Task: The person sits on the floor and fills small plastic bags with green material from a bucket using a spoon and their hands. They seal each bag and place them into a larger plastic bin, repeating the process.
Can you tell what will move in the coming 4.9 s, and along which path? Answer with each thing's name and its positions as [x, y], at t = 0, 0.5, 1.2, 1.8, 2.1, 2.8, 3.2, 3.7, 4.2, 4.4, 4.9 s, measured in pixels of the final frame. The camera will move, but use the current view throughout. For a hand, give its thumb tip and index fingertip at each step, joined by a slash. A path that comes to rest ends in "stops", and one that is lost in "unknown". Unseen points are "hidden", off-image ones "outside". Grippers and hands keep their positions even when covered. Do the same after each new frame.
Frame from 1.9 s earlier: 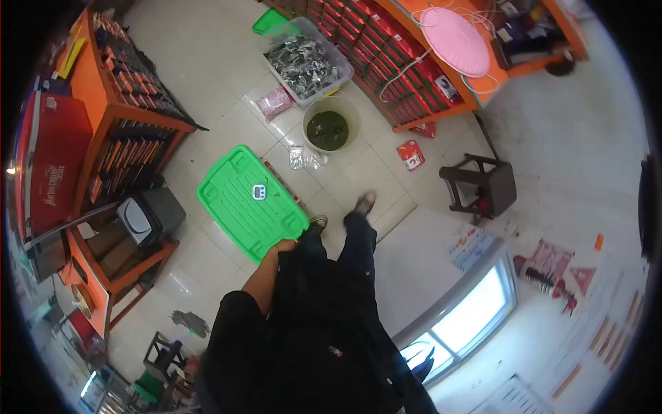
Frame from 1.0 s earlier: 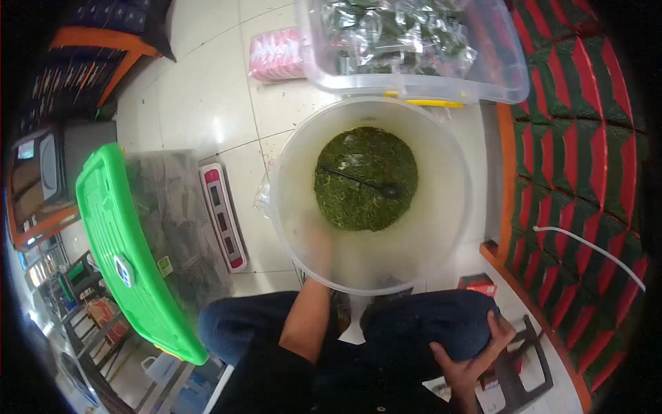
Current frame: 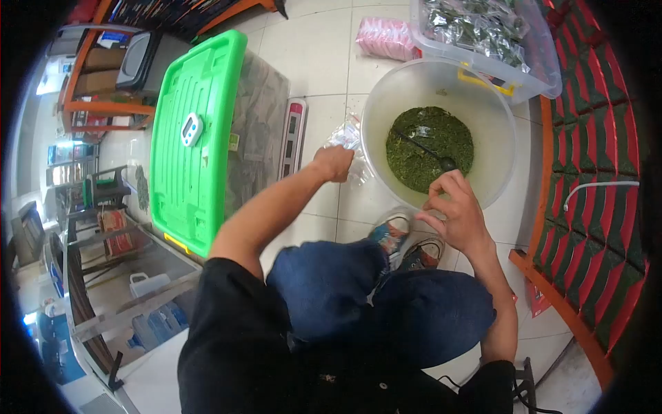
translucent bucket of green material: [438, 138] [438, 138] [438, 138] [438, 138] [438, 138] [438, 138] [417, 154] [429, 153] stops
bunch of empty small plastic bags: [355, 166] [354, 167] [369, 66] [311, 201] [240, 185] [369, 111] [396, 120] [423, 171] [426, 174] [431, 165] [421, 155]
small clear zip bag: hidden hidden [442, 77] [346, 305] [282, 274] [398, 158] [423, 164] [441, 169] [441, 171] [445, 166] [450, 151]
left hand: [346, 172]/[346, 159] [353, 166]/[347, 160] [387, 75]/[384, 74] [302, 303]/[315, 273] [237, 250]/[241, 235] [375, 170]/[371, 161] [412, 150]/[405, 151] [432, 190]/[430, 192] [429, 178]/[426, 175] [432, 170]/[429, 170] [430, 161]/[429, 144]
right hand: [424, 220]/[434, 209] [481, 167]/[490, 153] [454, 62]/[454, 59] [335, 298]/[358, 284] [257, 262]/[271, 248] [420, 299]/[430, 291] [421, 236]/[425, 225] [435, 181]/[435, 193] [437, 179]/[438, 183] [444, 177]/[448, 184] [459, 162]/[465, 176]

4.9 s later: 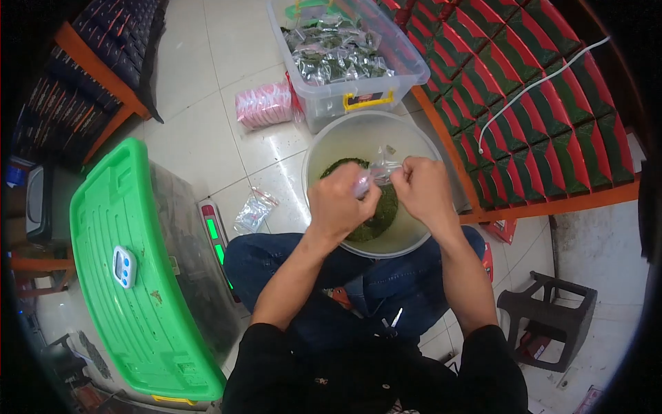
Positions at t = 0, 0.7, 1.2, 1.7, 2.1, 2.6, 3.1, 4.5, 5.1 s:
black long-handled spoon: [343, 212] [343, 212] [352, 199] [362, 187] [370, 178] [424, 139] hidden hidden hidden
bunch of empty small plastic bags: [362, 185] [291, 162] [275, 155] [303, 167] [312, 169] [341, 176] [330, 170] [336, 175] [309, 167]
small clear zip bag: [384, 168] [319, 154] [305, 150] [328, 157] [338, 161] [354, 166] [350, 161] hidden hidden
left hand: [373, 185]/[366, 172] [336, 173]/[315, 140] [322, 171]/[295, 129] [336, 175]/[317, 136] [349, 176]/[331, 140] [364, 176]/[345, 147] [359, 171]/[334, 143] [356, 171]/[358, 170] [313, 151]/[317, 140]
right hand: [396, 171]/[405, 180] [358, 183]/[362, 181] [355, 198]/[356, 193] [323, 199]/[322, 194] [361, 193]/[359, 198] [399, 145]/[400, 138] [371, 170]/[369, 156] [376, 164]/[377, 132] [361, 191]/[371, 173]

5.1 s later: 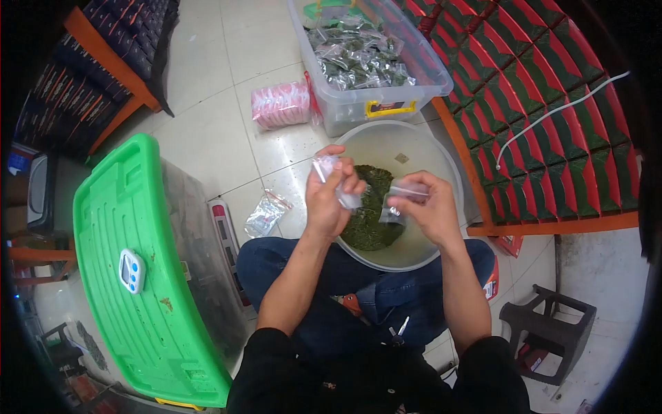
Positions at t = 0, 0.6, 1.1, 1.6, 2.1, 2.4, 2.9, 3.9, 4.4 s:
bunch of empty small plastic bags: [335, 178] [367, 204] [373, 203] [376, 207] [378, 210] [385, 204] [378, 211] [330, 183] [306, 175]
small clear zip bag: [401, 202] [408, 212] [395, 204] [393, 193] [392, 197] [397, 194] [389, 197] [358, 174] [335, 164]
left hand: [341, 162]/[345, 150] [388, 216]/[386, 215] [395, 211]/[389, 216] [394, 216]/[389, 206] [388, 213]/[385, 217] [390, 204]/[385, 210] [390, 211]/[388, 215] [370, 188]/[355, 155] [350, 180]/[327, 142]
right hand: [386, 205]/[396, 187] [411, 189]/[421, 164] [399, 206]/[400, 216] [399, 204]/[402, 208] [395, 215]/[401, 218] [397, 207]/[405, 210] [397, 210]/[401, 215] [383, 168]/[385, 174] [373, 177]/[373, 176]

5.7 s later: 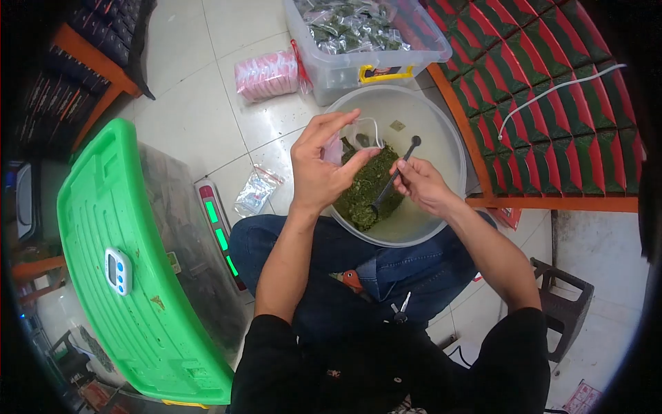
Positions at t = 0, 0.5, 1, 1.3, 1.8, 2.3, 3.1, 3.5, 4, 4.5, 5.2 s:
black long-handled spoon: [395, 176] [540, 148] hidden hidden hidden hidden hidden hidden hidden hidden hidden
bunch of empty small plastic bags: [333, 151] [369, 158] [360, 157] [349, 160] [361, 159] [366, 171] [372, 175] [373, 185] [380, 285] [424, 264] [409, 154]
small clear zip bag: [363, 136] [393, 147] [385, 150] [394, 170] [391, 171] hidden hidden hidden hidden hidden hidden
small clear zip bag: hidden hidden hidden hidden hidden hidden hidden hidden [447, 252] [438, 195] [425, 143]
left hand: [371, 152]/[357, 112] [391, 162]/[378, 125] [387, 158]/[368, 130] [379, 154]/[376, 150] [390, 162]/[385, 152] [386, 189]/[369, 129] [401, 207]/[401, 142] [392, 189]/[403, 177] [422, 294]/[412, 279] [448, 275]/[431, 273] [424, 152]/[409, 152]
right hand: [400, 159]/[392, 170] [480, 130]/[476, 126] [416, 159]/[418, 144] [414, 160]/[415, 143] [409, 152]/[406, 139] [378, 172]/[377, 151] [391, 171]/[393, 167] [442, 160]/[427, 132] [451, 247]/[466, 227] [448, 249]/[447, 251] [438, 144]/[440, 155]

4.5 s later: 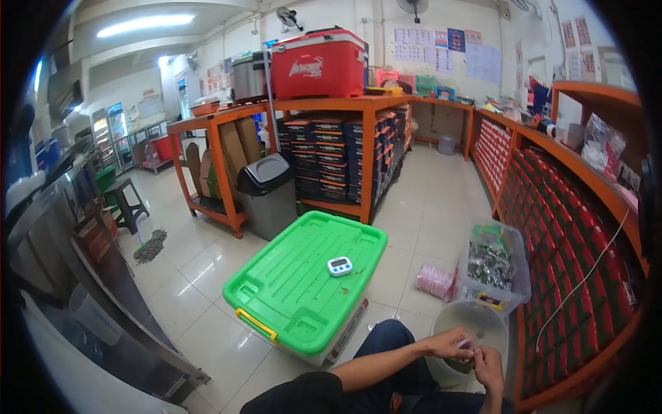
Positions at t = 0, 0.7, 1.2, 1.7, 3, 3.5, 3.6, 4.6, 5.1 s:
bunch of empty small plastic bags: [464, 343] [478, 317] [458, 300] [453, 300] [463, 309] [461, 311] [462, 311] [463, 322] [463, 320]
small clear zip bag: [481, 321] [487, 317] [470, 302] [466, 303] [469, 311] [474, 321] [474, 321] hidden hidden
left hand: [472, 353]/[464, 355] [484, 318]/[478, 316] [471, 311]/[473, 293] [465, 308]/[468, 292] [472, 315]/[471, 299] [473, 313]/[472, 314] [473, 314]/[472, 316] [469, 332]/[478, 318] [473, 325]/[477, 324]
right hand: [476, 353]/[475, 359] [492, 319]/[491, 328] [464, 337]/[465, 339] [436, 352]/[436, 353] [489, 319]/[493, 311] [486, 319]/[491, 309] [484, 318]/[492, 307] [467, 323]/[470, 317] [486, 324]/[487, 325]

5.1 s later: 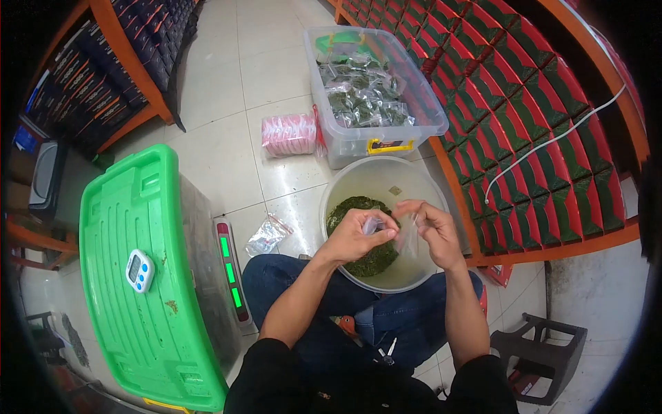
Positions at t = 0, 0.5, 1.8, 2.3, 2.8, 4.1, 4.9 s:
bunch of empty small plastic bags: [372, 226] [374, 232] [371, 231] [327, 207] [325, 203] [360, 215] [366, 220]
small clear zip bag: [407, 234] [408, 233] [395, 214] [355, 200] [352, 196] [378, 218] [410, 186]
left hand: [396, 233]/[400, 223] [397, 243]/[397, 239] [390, 229]/[387, 206] [367, 218]/[351, 181] [362, 212]/[347, 178] [383, 219]/[368, 197] [386, 232]/[383, 194]
right hand: [420, 230]/[421, 231] [420, 226]/[423, 224] [398, 213]/[405, 221] [373, 237]/[374, 239] [358, 244]/[358, 244] [399, 215]/[400, 206] [414, 181]/[419, 165]

